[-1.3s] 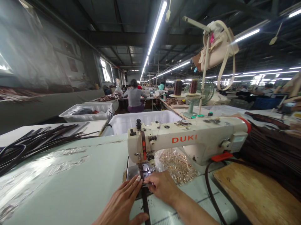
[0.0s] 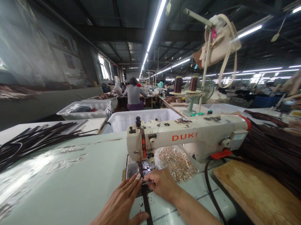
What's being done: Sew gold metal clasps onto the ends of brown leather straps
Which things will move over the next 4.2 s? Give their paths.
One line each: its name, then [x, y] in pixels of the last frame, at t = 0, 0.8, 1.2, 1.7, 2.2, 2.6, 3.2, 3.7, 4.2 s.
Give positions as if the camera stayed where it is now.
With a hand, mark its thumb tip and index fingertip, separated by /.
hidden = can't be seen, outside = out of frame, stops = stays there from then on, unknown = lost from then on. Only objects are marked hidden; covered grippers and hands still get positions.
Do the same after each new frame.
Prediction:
brown leather strap with gold clasp: [145, 195] [145, 195] [145, 194] [143, 186] [142, 174] [141, 169] [140, 167] [124, 151] [121, 148]
left hand: [143, 213]/[143, 179] [144, 212]/[145, 178] [145, 212]/[143, 180] [141, 207]/[143, 180] [136, 197]/[143, 177] [134, 178]/[140, 172] [137, 167]/[135, 172] [134, 175]/[139, 165] [126, 173]/[139, 167]

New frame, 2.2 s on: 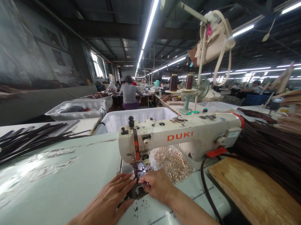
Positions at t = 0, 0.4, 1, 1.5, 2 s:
brown leather strap with gold clasp: [136, 176] [135, 171] [135, 169] [117, 153] [114, 150]
left hand: [130, 201]/[137, 180] [128, 182]/[135, 174] [131, 169]/[129, 175] [128, 178]/[133, 167] [120, 176]/[134, 169]

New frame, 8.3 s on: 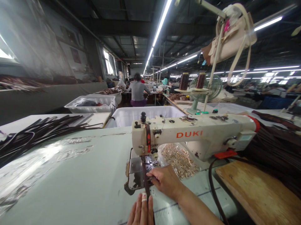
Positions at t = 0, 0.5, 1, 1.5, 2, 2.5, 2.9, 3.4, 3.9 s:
brown leather strap with gold clasp: [146, 181] [146, 180] [146, 180] [146, 179] [144, 181] [146, 182] [145, 173] [143, 163] [143, 162]

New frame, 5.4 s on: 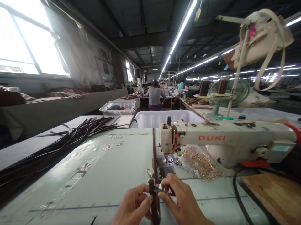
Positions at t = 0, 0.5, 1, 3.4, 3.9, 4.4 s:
brown leather strap with gold clasp: [155, 172] [150, 170] [147, 173] hidden hidden hidden
small thread snips: [162, 188] [160, 192] [156, 199] hidden hidden [185, 191]
left hand: [158, 194]/[157, 199] [152, 200]/[153, 205] [149, 208]/[149, 212] unknown
right hand: [160, 194]/[162, 191] [155, 196]/[156, 196] [152, 201]/[154, 204] unknown

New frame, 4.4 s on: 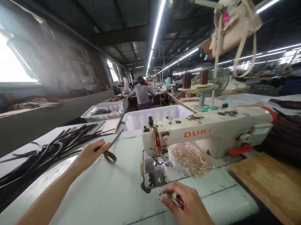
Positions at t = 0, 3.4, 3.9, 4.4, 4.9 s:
brown leather strap: [111, 146] hidden hidden [96, 181] [92, 181]
gold metal clasp: hidden [172, 186] [168, 193] [166, 197] [165, 202]
small thread snips: [175, 199] [190, 195] [186, 206] [183, 201] [180, 197]
right hand: [160, 199]/[160, 194] [171, 188]/[169, 185] [172, 196]/[167, 192] unknown

